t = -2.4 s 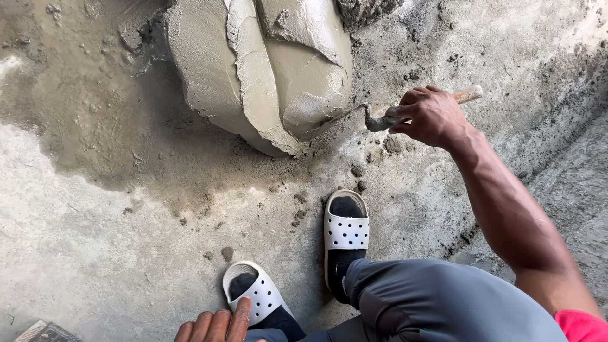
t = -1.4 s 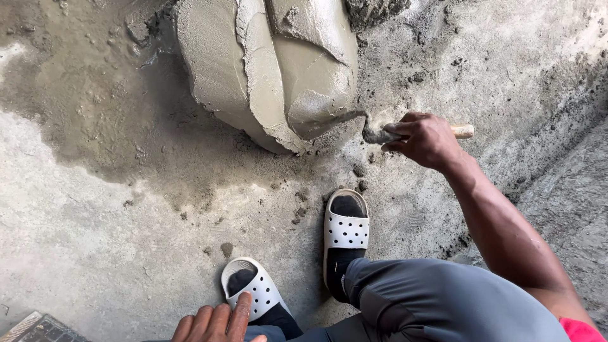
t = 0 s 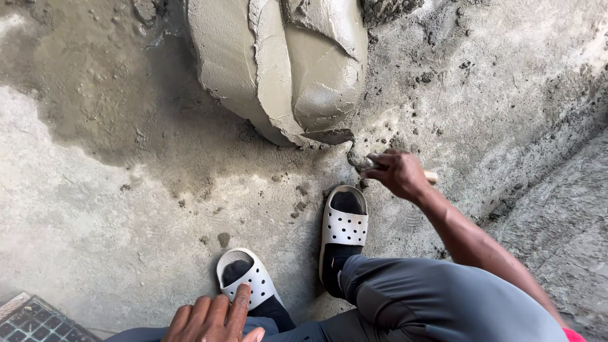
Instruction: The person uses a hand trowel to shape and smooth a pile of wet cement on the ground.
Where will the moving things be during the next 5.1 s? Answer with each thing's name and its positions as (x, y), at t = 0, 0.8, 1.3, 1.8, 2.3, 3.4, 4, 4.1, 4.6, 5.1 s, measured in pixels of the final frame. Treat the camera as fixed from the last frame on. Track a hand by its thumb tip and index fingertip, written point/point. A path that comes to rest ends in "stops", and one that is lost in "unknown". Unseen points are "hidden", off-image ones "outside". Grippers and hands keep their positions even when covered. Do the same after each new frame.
hand trowel with wooden handle: (361, 162) (366, 150) (357, 155) (355, 153) (355, 150) (352, 152) (359, 146) (362, 145) (377, 131) (390, 113)
left hand: (262, 319)/(243, 286) (260, 323)/(248, 286) (278, 320)/(260, 281) (281, 319)/(259, 281) (280, 320)/(260, 280) (281, 318)/(261, 278) (280, 320)/(261, 280) (280, 319)/(260, 280) (278, 319)/(259, 281) (258, 313)/(241, 287)
right hand: (366, 171)/(369, 158) (371, 162)/(375, 149) (359, 171)/(366, 159) (355, 171)/(362, 154) (355, 168)/(362, 156) (351, 171)/(358, 155) (360, 162)/(367, 158) (365, 161)/(370, 155) (382, 146)/(386, 141) (401, 129)/(399, 114)

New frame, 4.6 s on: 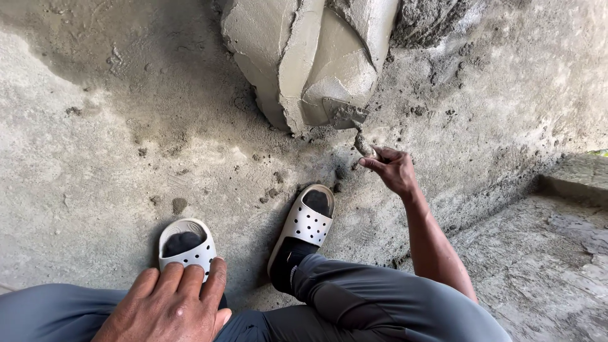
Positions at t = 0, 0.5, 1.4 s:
hand trowel with wooden handle: (363, 145) (381, 134) (388, 120)
left hand: (224, 307)/(215, 260) (199, 296)/(182, 263) (177, 277)/(157, 241)
right hand: (364, 161)/(366, 158) (386, 152)/(387, 138) (398, 131)/(403, 123)

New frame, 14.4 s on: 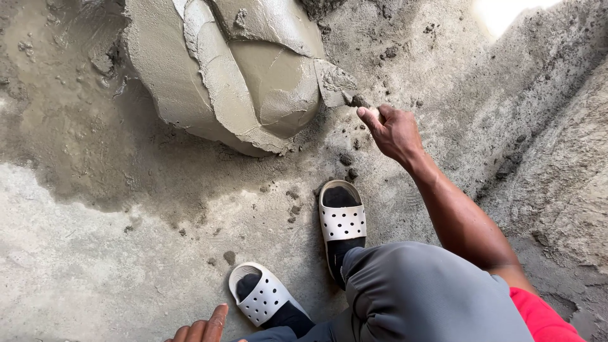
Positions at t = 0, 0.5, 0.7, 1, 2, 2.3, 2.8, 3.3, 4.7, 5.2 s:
hand trowel with wooden handle: (359, 103) (349, 109) (352, 112) (359, 119) (360, 120) (370, 130) (358, 135) (354, 128) (340, 133) (300, 176)
right hand: (362, 112)/(376, 129) (350, 117)/(363, 139) (355, 115)/(360, 137) (361, 126)/(360, 149) (360, 129)/(364, 144) (372, 145)/(380, 141) (363, 140)/(366, 128) (360, 135)/(359, 119) (352, 149)/(351, 153) (306, 186)/(303, 201)

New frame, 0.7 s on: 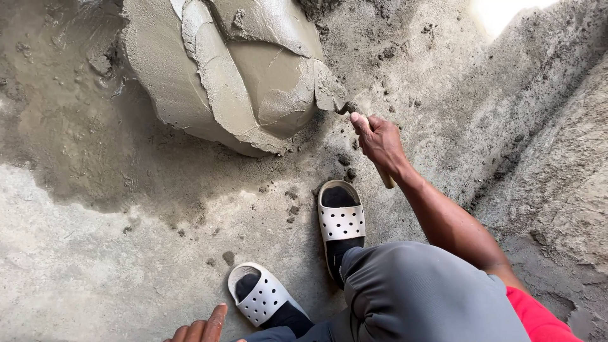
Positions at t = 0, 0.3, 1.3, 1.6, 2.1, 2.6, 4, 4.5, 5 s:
hand trowel with wooden handle: (351, 110) (358, 117) (359, 118) (369, 129) (356, 133) (353, 126) (339, 131) (299, 173) (291, 159)
right hand: (354, 113)/(358, 136) (360, 124)/(359, 147) (359, 127)/(362, 142) (370, 143)/(379, 139) (362, 138)/(365, 126) (359, 133)/(358, 117) (350, 147)/(350, 151) (304, 184)/(302, 199) (295, 166)/(293, 183)

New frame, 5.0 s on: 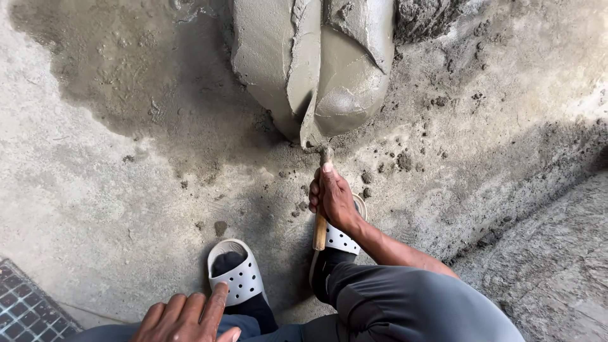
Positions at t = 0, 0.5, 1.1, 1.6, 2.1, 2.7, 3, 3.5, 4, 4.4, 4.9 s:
hand trowel with wooden handle: (326, 157) (326, 149) (317, 139) (330, 121) (317, 114) (337, 88) (329, 81) (334, 72) (339, 51) (322, 53) (345, 30)
left hand: (235, 318)/(219, 282) (237, 321)/(214, 284) (236, 319)/(214, 282) (233, 309)/(214, 280) (236, 312)/(213, 281) (234, 311)/(213, 278) (233, 309)/(212, 279) (233, 306)/(213, 276) (210, 290)/(213, 279) stops
right hand: (329, 165)/(317, 181) (328, 156)/(318, 174) (316, 153)/(308, 171) (333, 130)/(319, 146) (318, 123)/(308, 145) (342, 96)/(329, 115) (334, 90)/(319, 116) (337, 82)/(325, 109) (345, 61)/(331, 84) (320, 68)/(316, 95) (349, 34)/(338, 64)

